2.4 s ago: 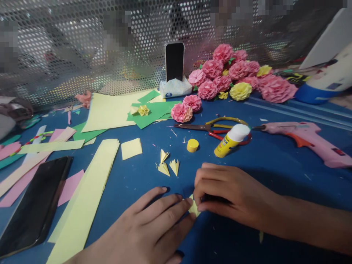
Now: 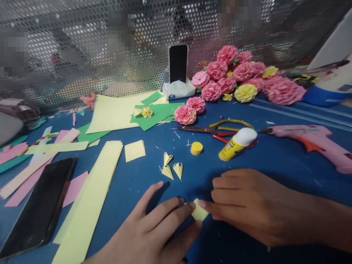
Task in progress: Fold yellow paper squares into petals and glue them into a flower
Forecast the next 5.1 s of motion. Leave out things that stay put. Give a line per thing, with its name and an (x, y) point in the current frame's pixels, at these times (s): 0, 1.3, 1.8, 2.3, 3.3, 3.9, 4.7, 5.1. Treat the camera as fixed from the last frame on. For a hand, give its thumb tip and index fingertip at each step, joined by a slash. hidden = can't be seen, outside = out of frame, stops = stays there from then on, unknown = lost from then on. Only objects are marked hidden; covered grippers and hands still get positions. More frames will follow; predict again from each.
folded yellow paper petal: (200, 210) (200, 220) (200, 225) (199, 225) (201, 219) (203, 229) (199, 226) (198, 224)
left hand: (194, 254)/(197, 226) (195, 263)/(199, 227) (192, 251)/(194, 224) (189, 242)/(193, 221) (188, 260)/(199, 235) (179, 260)/(196, 238) (186, 250)/(198, 237) (188, 253)/(201, 239)
right hand: (218, 211)/(205, 214) (205, 216)/(197, 200) (202, 210)/(197, 216) (216, 216)/(199, 218) (209, 232)/(205, 228) (212, 227)/(214, 233) (197, 215)/(203, 220) (200, 212)/(203, 220)

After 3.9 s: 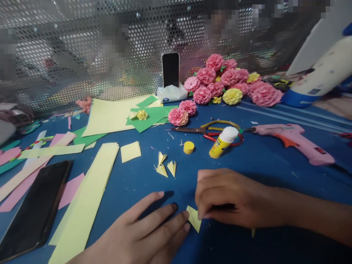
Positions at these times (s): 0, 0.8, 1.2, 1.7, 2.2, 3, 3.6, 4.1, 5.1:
folded yellow paper petal: (194, 218) (192, 218) (192, 216) (192, 217) (192, 217) (179, 182) stops
left hand: (173, 246)/(189, 228) (179, 237)/(191, 227) (181, 240)/(194, 229) (181, 242)/(195, 229) (176, 232)/(192, 229) (134, 163)/(138, 149) (120, 153)/(130, 150) outside/(189, 246) (197, 243)/(198, 216)
right hand: (203, 216)/(204, 221) (190, 207)/(195, 212) (193, 205)/(195, 212) (200, 220)/(193, 219) (210, 210)/(194, 214) (206, 197)/(195, 201) (203, 197)/(194, 201) (196, 224)/(178, 194) (201, 215)/(209, 220)

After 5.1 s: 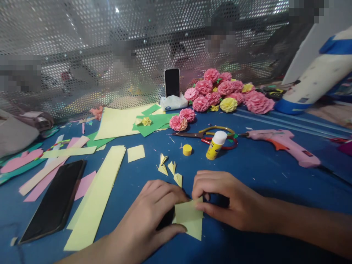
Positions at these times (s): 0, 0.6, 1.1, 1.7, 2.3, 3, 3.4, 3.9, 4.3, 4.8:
yellow paper square: (190, 218) (191, 191) (186, 212) (185, 211) (183, 207) stops
yellow paper square: hidden (166, 206) (132, 192) stops
left hand: (191, 228)/(193, 205) (157, 207)/(170, 202) (175, 208)/(183, 199) (170, 200)/(178, 210) (171, 210)/(178, 213) (167, 215)/(175, 218) (168, 215)/(175, 218) (169, 215)/(175, 218) (172, 205)/(177, 212) (169, 229)/(179, 215)
right hand: (194, 203)/(202, 208) (194, 182)/(202, 189) (186, 202)/(195, 204) (196, 202)/(184, 207) (199, 203)/(186, 208) (197, 206)/(190, 213) (199, 207)/(190, 217) (197, 208)/(190, 214) (191, 227)/(176, 206) (201, 203)/(187, 203)

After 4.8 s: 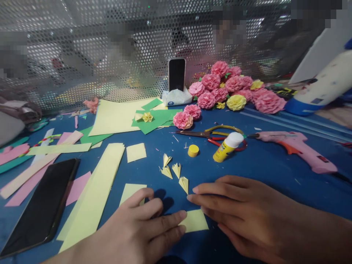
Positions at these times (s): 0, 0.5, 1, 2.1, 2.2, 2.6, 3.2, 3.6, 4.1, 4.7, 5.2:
yellow paper square: (193, 221) (193, 221) (196, 229) (199, 223) (199, 222) (197, 223) (195, 222) (195, 220) (199, 225) (197, 227) (202, 238)
left hand: (178, 249)/(187, 228) (186, 224)/(187, 217) (189, 211)/(194, 205) (189, 218)/(190, 224) (188, 218)/(191, 225) (189, 224)/(191, 228) (190, 224)/(189, 223) (182, 221)/(181, 217) (184, 228)/(198, 222) (191, 219)/(195, 228) (192, 232)/(198, 241)
right hand: (215, 218)/(197, 214) (198, 210)/(207, 215) (201, 232)/(216, 231) (220, 216)/(202, 223) (219, 217)/(203, 224) (220, 219)/(204, 228) (219, 222)/(204, 227) (203, 225)/(184, 219) (225, 210)/(209, 221) (206, 222)/(207, 226) (208, 212)/(207, 217)

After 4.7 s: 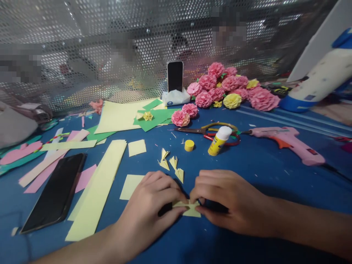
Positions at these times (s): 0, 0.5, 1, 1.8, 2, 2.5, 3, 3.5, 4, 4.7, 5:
yellow paper square: (189, 208) (192, 213) (198, 210) (188, 206) (189, 208) (189, 208) (188, 208) (187, 206) (187, 207) (190, 219) (186, 209)
left hand: (184, 202)/(187, 209) (182, 207)/(188, 216) (181, 203)/(187, 181) (176, 196)/(181, 198) (175, 197)/(180, 202) (173, 193)/(183, 200) (185, 207)/(188, 213) (189, 208)/(184, 215) (190, 206)/(185, 205) (180, 216)/(177, 220) (183, 218)/(187, 217)
right hand: (198, 205)/(198, 208) (198, 193)/(198, 199) (195, 202)/(186, 187) (199, 194)/(203, 200) (200, 194)/(204, 200) (199, 192)/(196, 200) (207, 205)/(194, 212) (207, 204)/(197, 212) (207, 208)/(198, 213) (183, 234)/(169, 206) (209, 219)/(191, 200)

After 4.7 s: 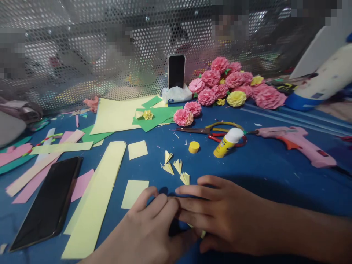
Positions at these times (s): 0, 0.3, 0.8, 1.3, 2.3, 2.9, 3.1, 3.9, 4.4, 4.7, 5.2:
yellow paper square: (200, 232) (196, 222) (195, 221) (197, 219) (190, 220) (190, 219) (190, 220) (189, 220) (190, 218) (192, 218) (182, 225)
left hand: (190, 230)/(185, 232) (195, 235)/(196, 229) (185, 217)/(192, 197) (182, 212)/(188, 219) (174, 209)/(184, 218) (181, 219)/(172, 223) (183, 222)/(170, 222) (185, 229)/(178, 219) (193, 222)/(178, 221) (191, 226)/(181, 220) (185, 235)/(193, 230)
right hand: (194, 250)/(176, 217) (224, 235)/(200, 211) (196, 219)/(205, 211) (196, 207)/(195, 207) (205, 213)/(191, 218) (205, 217)/(195, 220) (205, 214)/(195, 220) (206, 218)/(197, 221) (204, 224)/(204, 220) (218, 222)/(230, 229) (183, 233)/(178, 218)

